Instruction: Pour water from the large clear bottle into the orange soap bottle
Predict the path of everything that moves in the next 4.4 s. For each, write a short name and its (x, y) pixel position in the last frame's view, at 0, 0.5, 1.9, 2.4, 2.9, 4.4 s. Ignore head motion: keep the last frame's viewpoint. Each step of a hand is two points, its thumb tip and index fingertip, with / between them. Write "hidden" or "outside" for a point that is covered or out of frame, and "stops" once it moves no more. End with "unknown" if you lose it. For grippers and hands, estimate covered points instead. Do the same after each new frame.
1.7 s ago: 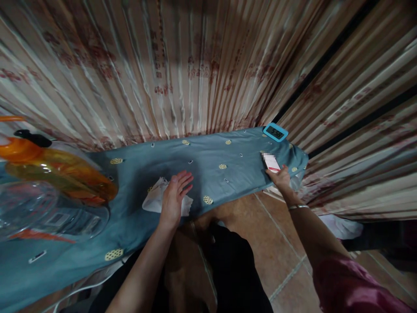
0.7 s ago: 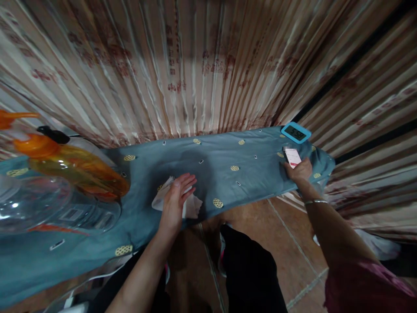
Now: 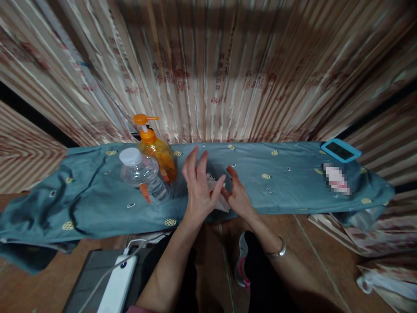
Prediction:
orange soap bottle: (160, 159) (160, 159) (234, 163) (234, 161) (233, 163) (235, 165)
orange pump with dip tube: (148, 136) (148, 136) (246, 144) (248, 141) (250, 141) (251, 142)
left hand: (226, 176)/(207, 151) (161, 174)/(101, 171) (235, 180)/(214, 155) (242, 175)/(226, 155) stops
right hand: (219, 186)/(228, 168) (196, 176)/(206, 157) (237, 149)/(241, 142) (242, 149)/(241, 145) (240, 150)/(249, 139) (245, 154)/(245, 138)

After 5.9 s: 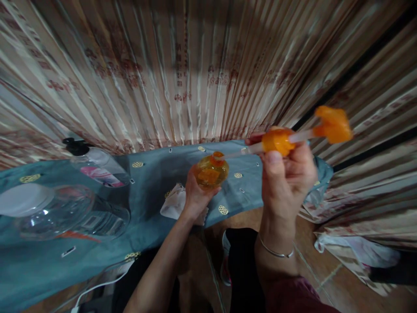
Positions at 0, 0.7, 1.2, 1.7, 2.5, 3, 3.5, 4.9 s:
orange soap bottle: (211, 171) (207, 169) (208, 168) (211, 169) (211, 172) (208, 173) (200, 174) (153, 233)
orange pump with dip tube: (278, 143) outside (264, 178) (239, 175) (239, 183) stops
white tissue: (179, 204) (179, 204) (179, 204) (179, 204) (179, 204) (188, 206) (186, 210) (174, 228)
large clear plastic bottle: (73, 214) (73, 214) (73, 214) (73, 214) (73, 214) (73, 214) (73, 214) (93, 215)
white bottle cap: (23, 199) (23, 199) (23, 199) (23, 199) (23, 199) (23, 199) (23, 199) (62, 195)
left hand: (219, 188)/(198, 165) (216, 185)/(196, 164) (216, 186)/(189, 160) (215, 186)/(192, 161) (186, 193)/(173, 173) (177, 197)/(175, 187) (168, 200)/(166, 191) (126, 206)/(81, 204)
right hand: (269, 154)/(276, 133) outside (259, 178)/(260, 175) (236, 176)/(240, 175) (218, 193)/(235, 169) (202, 190)/(208, 174) (193, 194)/(198, 175) (193, 237)/(190, 220)

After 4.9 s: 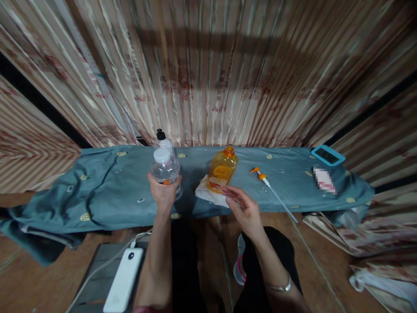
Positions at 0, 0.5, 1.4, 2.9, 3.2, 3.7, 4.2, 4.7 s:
large clear plastic bottle: (166, 174) (176, 175) stops
white bottle cap: (162, 155) hidden hidden hidden hidden (173, 158) (245, 172) (257, 187)
left hand: (180, 176)/(157, 168) (191, 179)/(167, 170) stops
right hand: (226, 199)/(226, 188) (161, 168)/(183, 159) (165, 164)/(176, 155) (169, 164)/(174, 154) (169, 167)/(170, 149) (177, 161)/(172, 155) (238, 181)/(242, 169) (256, 191)/(261, 183)

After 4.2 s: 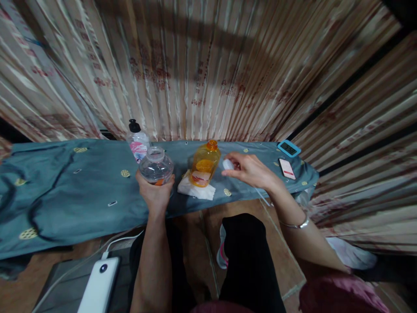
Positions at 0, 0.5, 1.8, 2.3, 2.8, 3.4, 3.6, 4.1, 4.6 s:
large clear plastic bottle: (156, 169) (155, 168) (246, 195) (254, 200) (236, 194) (237, 192) (238, 195) (242, 200) (243, 204)
white bottle cap: (228, 164) (236, 179) hidden hidden hidden hidden hidden hidden hidden
left hand: (173, 175)/(147, 168) (172, 175)/(144, 169) (262, 214)/(240, 178) (215, 167)/(197, 139) (213, 169)/(201, 150) (218, 163)/(211, 150) (218, 163)/(215, 155) (220, 166)/(217, 158) (219, 167)/(216, 159)
right hand: (221, 174)/(223, 163) (235, 183)/(239, 175) (256, 219)/(244, 212) (266, 219)/(242, 211) (252, 212)/(238, 207) (253, 208)/(242, 205) (256, 212)/(244, 207) (261, 218)/(249, 212) (264, 224)/(253, 215)

